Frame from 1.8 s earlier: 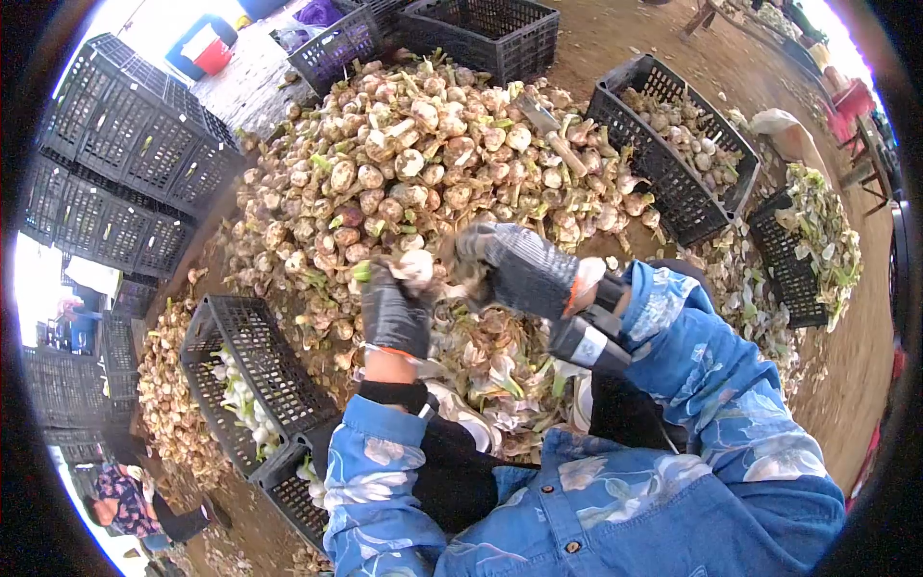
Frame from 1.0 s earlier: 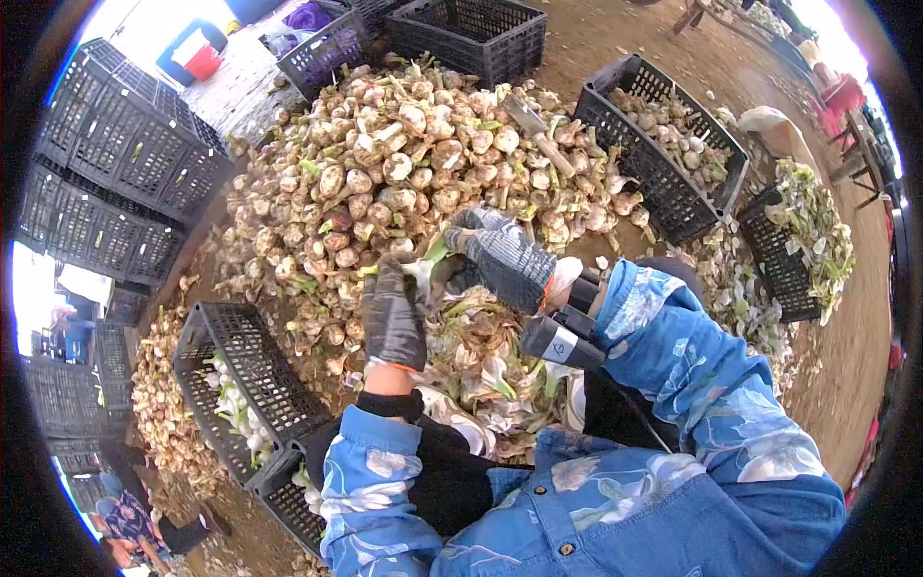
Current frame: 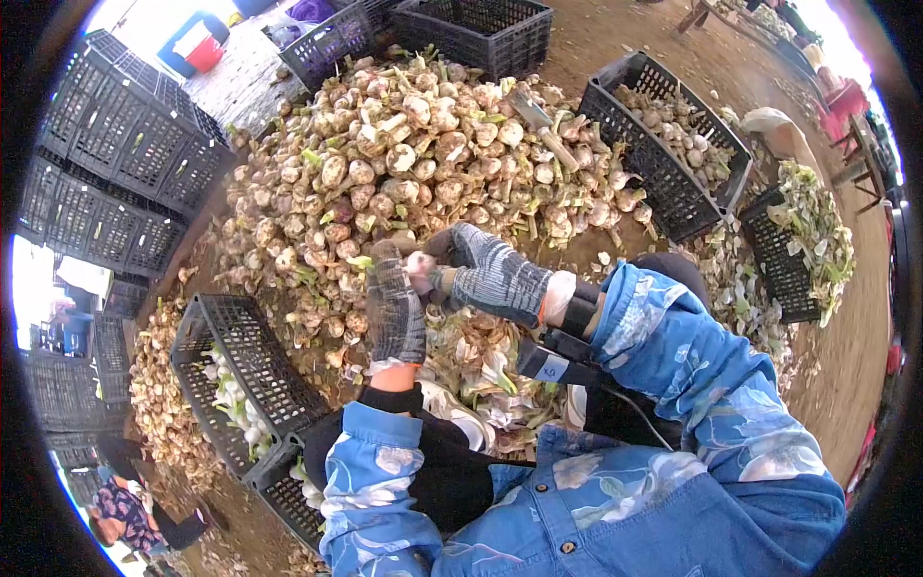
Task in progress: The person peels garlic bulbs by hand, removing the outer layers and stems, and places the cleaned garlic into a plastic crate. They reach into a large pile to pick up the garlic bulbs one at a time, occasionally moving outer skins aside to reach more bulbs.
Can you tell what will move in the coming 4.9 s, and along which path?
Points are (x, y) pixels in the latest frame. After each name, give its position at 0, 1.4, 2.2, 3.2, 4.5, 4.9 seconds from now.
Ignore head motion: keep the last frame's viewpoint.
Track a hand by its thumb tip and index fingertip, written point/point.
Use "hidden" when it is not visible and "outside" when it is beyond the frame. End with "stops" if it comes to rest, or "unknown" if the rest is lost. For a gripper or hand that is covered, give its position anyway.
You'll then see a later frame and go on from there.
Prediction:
pinkish-white garlic bulb with short green stem: (418, 270) (409, 274) (383, 283) (216, 413) hidden hidden
small white garlic bulb: hidden hidden hidden hidden (299, 315) (382, 276)
left hand: (399, 257)/(392, 246) (367, 246)/(396, 246) (354, 263)/(374, 262) (188, 399)/(199, 394) (276, 307)/(293, 299) (352, 264)/(354, 234)
right hand: (428, 273)/(426, 266) (446, 252)/(453, 251) (445, 336)/(441, 323) (445, 364)/(437, 349) (373, 335)/(372, 323) (396, 251)/(391, 278)

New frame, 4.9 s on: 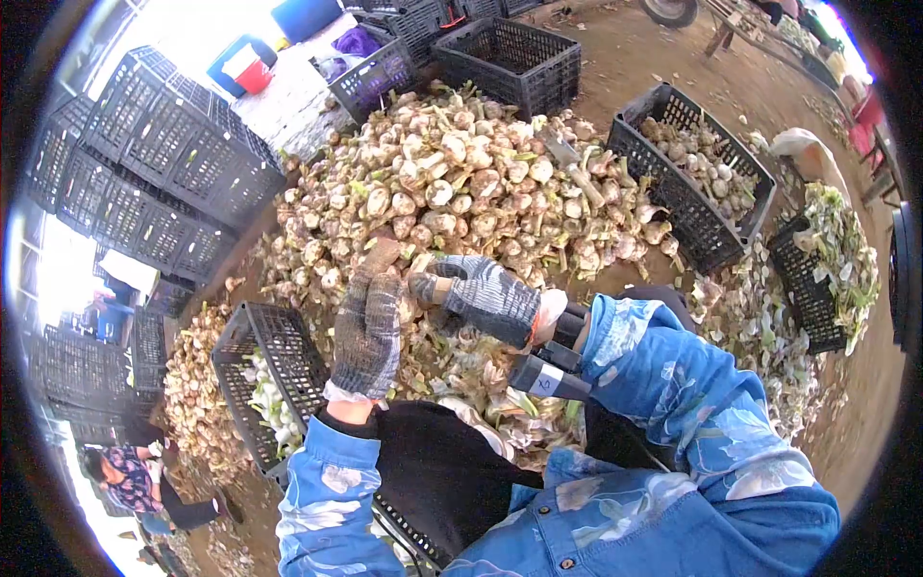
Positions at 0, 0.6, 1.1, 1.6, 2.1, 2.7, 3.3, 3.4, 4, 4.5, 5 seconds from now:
small white garlic bulb: (408, 296) (449, 294) (431, 277) (452, 285) (465, 284) (465, 286) (416, 277) (423, 283) (456, 288) (457, 278) (435, 281)
left hand: (385, 285)/(388, 261) (430, 288)/(430, 274) (437, 269)/(422, 261) (441, 269)/(454, 264) (440, 272)/(458, 264) (448, 262)/(467, 263) (380, 256)/(407, 248) (382, 256)/(412, 248) (444, 266)/(449, 273) (441, 251)/(443, 248) (405, 247)/(428, 243)
right hand: (419, 277)/(416, 299) (469, 287)/(470, 296) (466, 267)/(465, 267) (470, 267)/(471, 275) (483, 270)/(485, 276) (483, 277)/(475, 273) (512, 284)/(507, 274) (499, 313)/(510, 310) (479, 283)/(480, 297) (487, 269)/(490, 277) (487, 255)/(486, 275)

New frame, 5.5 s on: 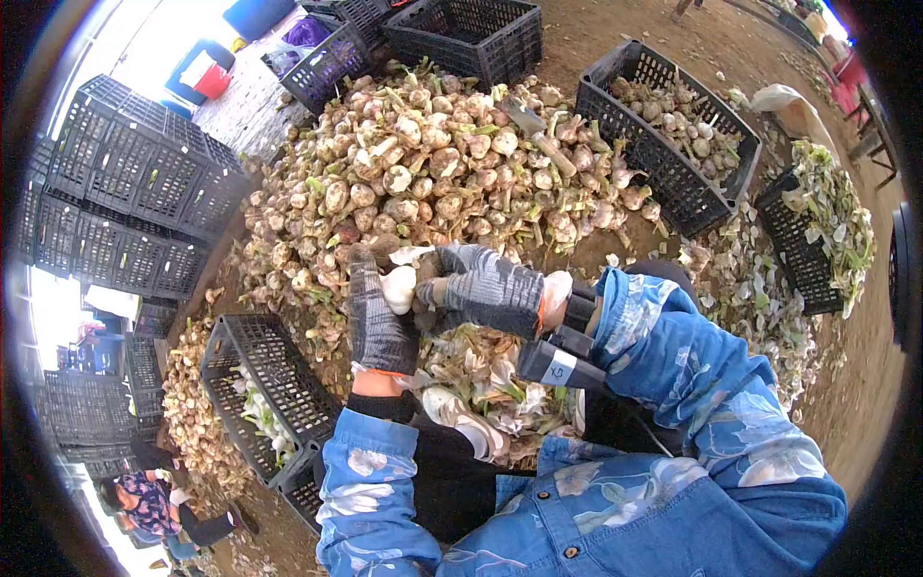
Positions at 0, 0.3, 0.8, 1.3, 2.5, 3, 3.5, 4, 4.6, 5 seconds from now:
small white garlic bulb: (398, 287) (396, 287) (383, 289) (250, 349) hidden hidden hidden hidden hidden hidden
large purple-streaked garlic bulb with long green stem: hidden hidden hidden hidden (351, 299) (389, 282) (431, 286) (435, 299) (445, 289) (437, 287)
left hand: (371, 247)/(418, 248) (360, 260)/(397, 257) (340, 263)/(367, 249) (231, 324)/(241, 319) (359, 286)/(350, 288) (395, 282)/(391, 273) (414, 282)/(396, 258) (393, 271)/(421, 266) (400, 269)/(458, 268) (402, 268)/(444, 261)
right hand: (418, 289)/(408, 294) (420, 294)/(418, 295) (427, 289)/(436, 273) (456, 366)/(459, 353) (452, 342)/(459, 330) (427, 303)/(425, 269) (444, 275)/(456, 279) (462, 281)/(464, 274) (479, 259)/(476, 259) (477, 249)/(465, 255)

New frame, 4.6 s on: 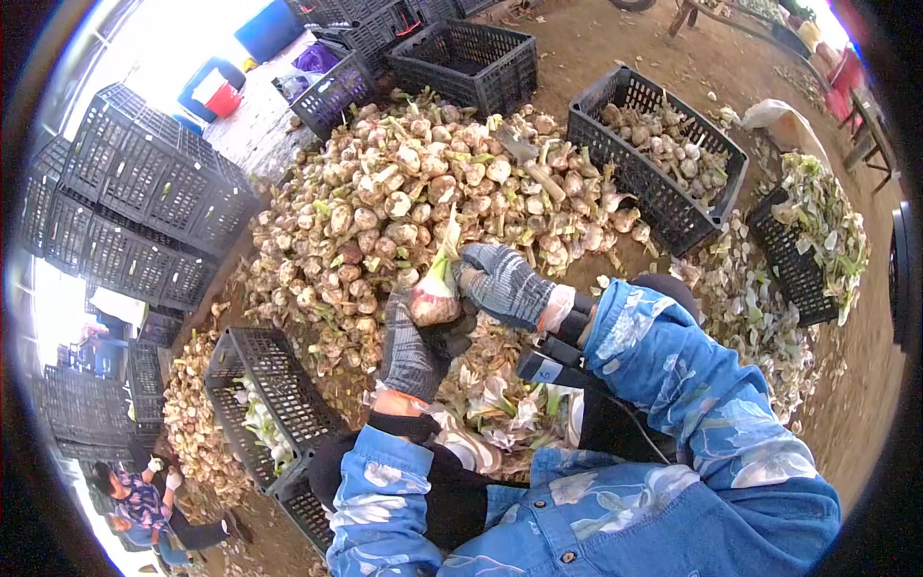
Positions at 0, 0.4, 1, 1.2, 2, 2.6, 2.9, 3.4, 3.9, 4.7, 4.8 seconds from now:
large purple-streaked garlic bulb with long green stem: (434, 300) (426, 298) (445, 288) (445, 302) (427, 333) (424, 326) (436, 327) (435, 334) (437, 338) (414, 322) (421, 325)
left hand: (395, 281)/(447, 282) (396, 280)/(434, 276) (407, 276)/(444, 272) (410, 282)/(442, 278) (406, 304)/(413, 283) (398, 298)/(413, 289) (421, 300)/(423, 299) (374, 299)/(422, 283) (420, 308)/(434, 295) (368, 297)/(389, 283) (386, 302)/(397, 292)
right hand: (463, 274)/(462, 274) (461, 264)/(451, 270) (474, 246)/(462, 256) (464, 278)/(452, 274) (430, 306)/(449, 314) (444, 311)/(452, 316) (464, 319)/(469, 304) (438, 304)/(458, 324) (458, 327)/(466, 320) (435, 294)/(458, 319) (427, 312)/(454, 326)

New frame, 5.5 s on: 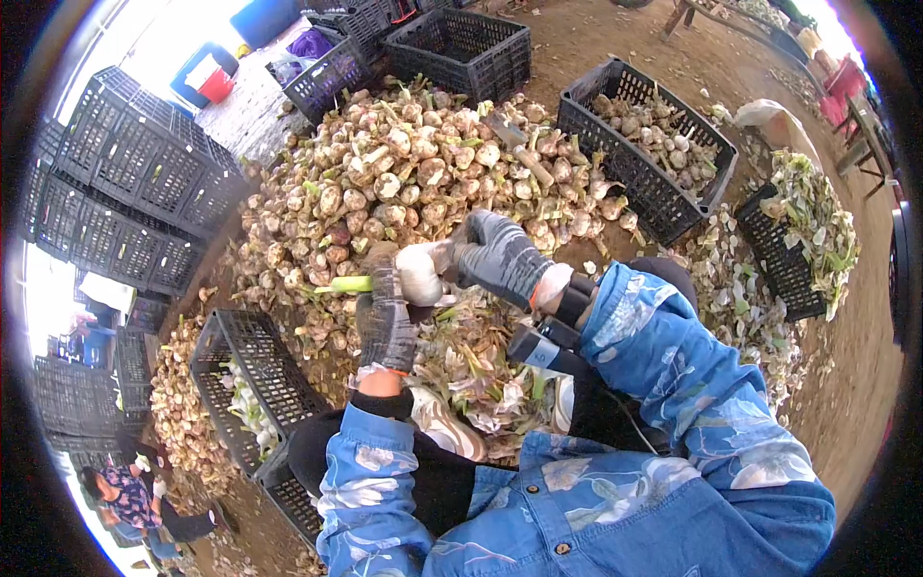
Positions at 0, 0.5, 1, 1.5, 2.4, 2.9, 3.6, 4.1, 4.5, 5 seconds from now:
large purple-streaked garlic bulb with long green stem: (418, 277) (409, 283) (381, 281) (407, 291) (395, 292) (387, 290) (381, 292) (373, 298) (307, 306) (314, 506)
left hand: (385, 258)/(401, 259) (374, 260)/(396, 246) (341, 265)/(364, 255) (367, 263)/(376, 259) (355, 262)/(379, 254) (346, 259)/(378, 262) (351, 272)/(381, 275) (393, 282)/(401, 284) (259, 285)/(292, 274) (293, 479)/(304, 486)
right hand: (445, 251)/(461, 252) (423, 276)/(433, 271) (443, 310)/(457, 309) (410, 282)/(432, 280) (406, 283)/(423, 295) (414, 315)/(415, 308) (437, 362)/(438, 357) (421, 318)/(417, 305) (451, 370)/(452, 362) (465, 342)/(466, 329)

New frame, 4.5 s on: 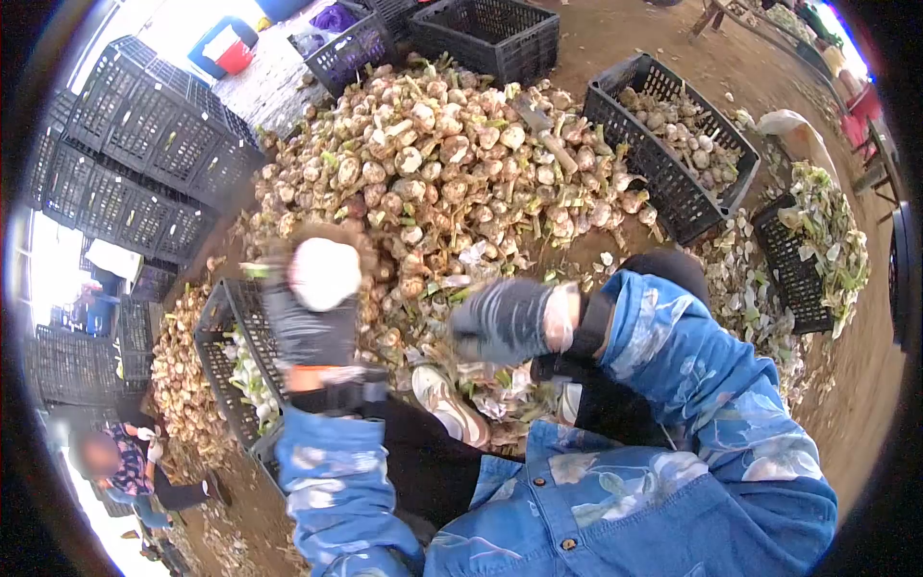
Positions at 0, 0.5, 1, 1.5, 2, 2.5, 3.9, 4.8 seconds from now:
large purple-streaked garlic bulb with long green stem: (325, 273) (311, 484) hidden hidden hidden hidden hidden hidden
tan garlic bulb with pale green stem: hidden hidden hidden (352, 281) (326, 256) (384, 264) (380, 264) (386, 274)
left hand: (275, 248)/(311, 238) (292, 455)/(302, 462) (359, 305)/(339, 293) (360, 284)/(338, 273) (304, 239)/(319, 235) (362, 248)/(364, 239) (366, 260)/(373, 254) (358, 267)/(381, 260)
right hand: (470, 350)/(471, 342) (484, 323)/(485, 309) (454, 318)/(462, 308) (449, 318)/(455, 307) (360, 251)/(363, 259) (394, 245)/(406, 260) (401, 248)/(407, 247) (402, 256)/(400, 256)

